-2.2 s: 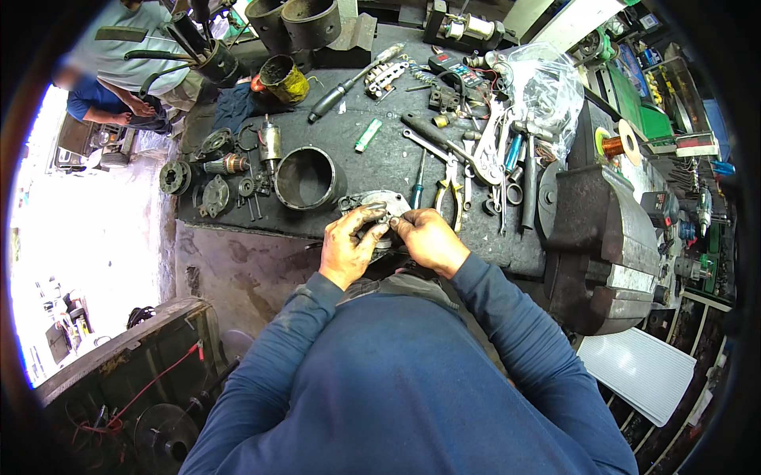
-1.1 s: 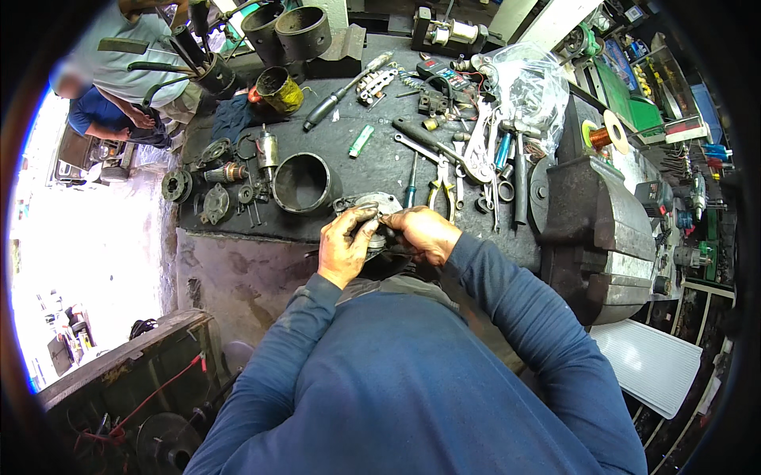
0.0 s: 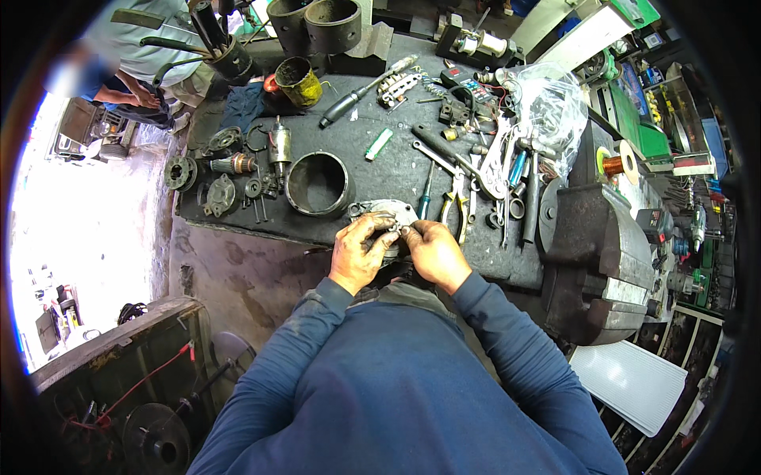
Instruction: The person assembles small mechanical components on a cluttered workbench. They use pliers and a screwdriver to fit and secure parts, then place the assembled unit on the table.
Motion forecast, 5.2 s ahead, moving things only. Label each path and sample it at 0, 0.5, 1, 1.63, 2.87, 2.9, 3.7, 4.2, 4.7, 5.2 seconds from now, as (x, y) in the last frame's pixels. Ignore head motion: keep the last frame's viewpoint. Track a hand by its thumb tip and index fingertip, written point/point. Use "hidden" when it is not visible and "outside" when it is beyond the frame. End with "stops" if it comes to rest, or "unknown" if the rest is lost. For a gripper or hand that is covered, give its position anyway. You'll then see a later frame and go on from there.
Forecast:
orange hacksaw blade: hidden hidden hidden (465, 262) (528, 157) stops
yellow-and-black pliers: (455, 196) (455, 196) (455, 196) (455, 196) (455, 196) (455, 196) (441, 255) (434, 258) (441, 251) (444, 219)
right hand: (401, 229)/(402, 234) (400, 226)/(402, 231) (400, 222)/(404, 231) (400, 223)/(408, 229) (457, 203)/(481, 180) (442, 228)/(471, 203) (444, 279)/(455, 258) (441, 283)/(452, 261) (459, 274)/(462, 265) (477, 222)/(473, 213)

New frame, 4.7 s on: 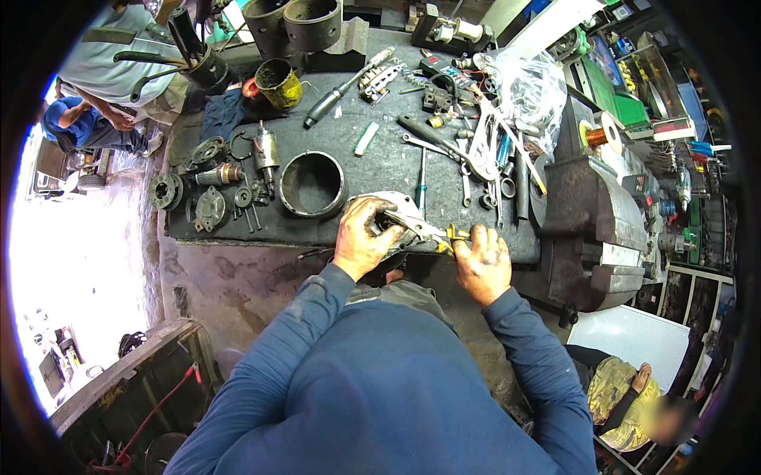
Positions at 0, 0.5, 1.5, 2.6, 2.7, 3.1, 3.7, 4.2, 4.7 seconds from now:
yellow-and-black pliers: (442, 237) (443, 204) (434, 179) (444, 192) (441, 186) (445, 116) (276, 144) (284, 137) (287, 131)
left hand: (399, 230)/(390, 210) (400, 228)/(387, 210) (402, 229)/(389, 207) (405, 229)/(398, 207) (405, 232)/(400, 211) (406, 231)/(403, 211) (416, 220)/(408, 200) stops
right hand: (460, 258)/(462, 249) (473, 205)/(468, 197) (461, 166)/(455, 162) (476, 186)/(474, 181) (475, 180)/(469, 175) (482, 118)/(469, 111) (318, 146)/(303, 136) (327, 140)/(305, 123) (325, 128)/(307, 115)

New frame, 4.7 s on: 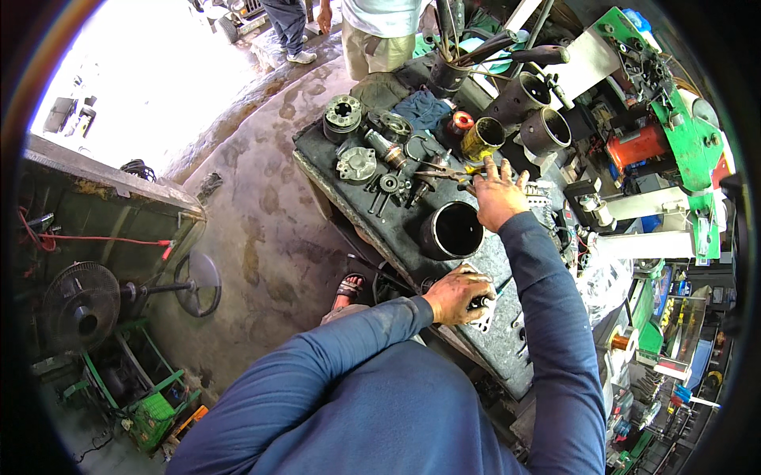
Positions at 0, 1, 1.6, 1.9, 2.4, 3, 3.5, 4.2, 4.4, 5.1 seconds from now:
yellow-and-black pliers: (464, 177) (519, 305) stops
silver starter motor housing: (472, 298) (469, 299) (455, 291) (461, 291) (475, 297) stops
small steel pinion gear: hidden (477, 297) (472, 295) (482, 296) (506, 304) (497, 303) (481, 293) (397, 243) (362, 229) (360, 217)
left hand: (482, 315)/(490, 296) (480, 295)/(482, 283) (442, 278)/(443, 267) (441, 281)/(443, 270) (457, 282)/(467, 268) (487, 304)/(490, 302) (464, 291)/(469, 288) (379, 235)/(389, 242) (350, 222)/(353, 229) (351, 214)/(351, 220)
right hand: (485, 201)/(480, 179) (497, 321)/(514, 314) (459, 303)/(477, 287) (469, 303)/(487, 288) (488, 312)/(510, 292) (482, 315)/(499, 290) (469, 308)/(486, 282) (500, 321)/(508, 312) (487, 331)/(496, 323) (477, 305)/(485, 300)

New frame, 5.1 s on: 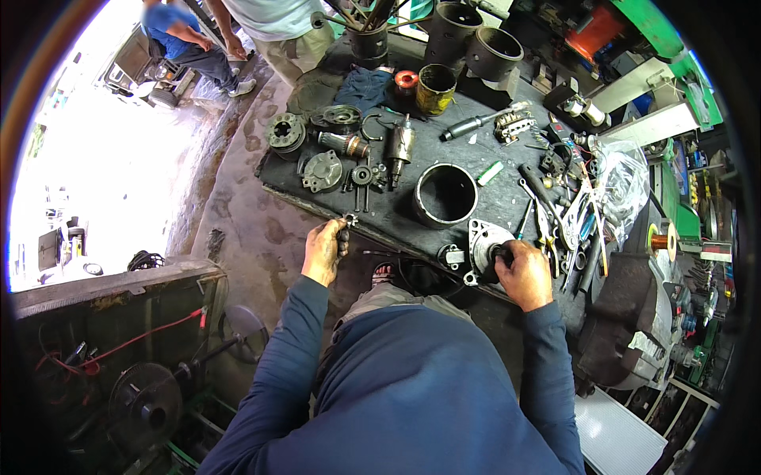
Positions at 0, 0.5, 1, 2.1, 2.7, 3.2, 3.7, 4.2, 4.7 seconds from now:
small steel pinion gear: (350, 220) (392, 217) hidden (399, 209) stops
left hand: (340, 220)/(343, 226) (391, 219)/(380, 216) (422, 238)/(410, 226) (419, 246)/(414, 246) (349, 196)/(347, 185) (370, 198)/(364, 192) (360, 194)/(355, 191) (363, 197)/(354, 194) (410, 249)/(399, 231)
right hand: (499, 258)/(506, 249) (502, 266)/(506, 244) (494, 263)/(503, 249) (478, 289)/(488, 262) (521, 309)/(530, 296) (521, 307)/(530, 293) (519, 309)/(527, 298) stops

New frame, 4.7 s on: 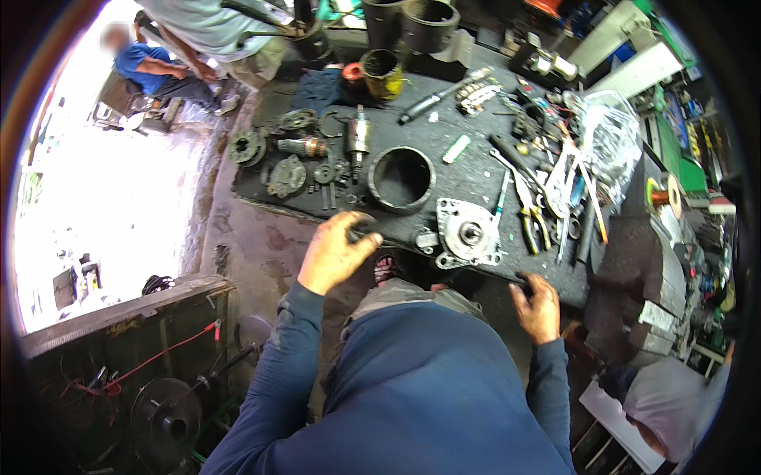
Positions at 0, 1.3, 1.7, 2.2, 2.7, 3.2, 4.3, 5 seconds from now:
silver starter motor housing: (466, 233) (487, 208) (574, 173) (542, 261) (522, 246) (472, 205) (476, 210) (476, 210)
starter drive shaft with clutch: (470, 233) (470, 233) (470, 233) (478, 205) (473, 218) (410, 233) (392, 276) (362, 302)
left hand: (377, 240)/(367, 222) (478, 240)/(457, 172) (456, 256)/(438, 206) (484, 223)/(451, 197) (463, 247)/(456, 197) (415, 257)/(401, 213) (389, 292)/(392, 251) (365, 315)/(361, 275)
right hand: (513, 288)/(520, 276) (513, 222)/(505, 211) (598, 206)/(587, 195) (562, 288)/(555, 271) (550, 269)/(541, 254) (498, 217)/(509, 201) (430, 276)/(438, 276) (403, 295)/(403, 290)

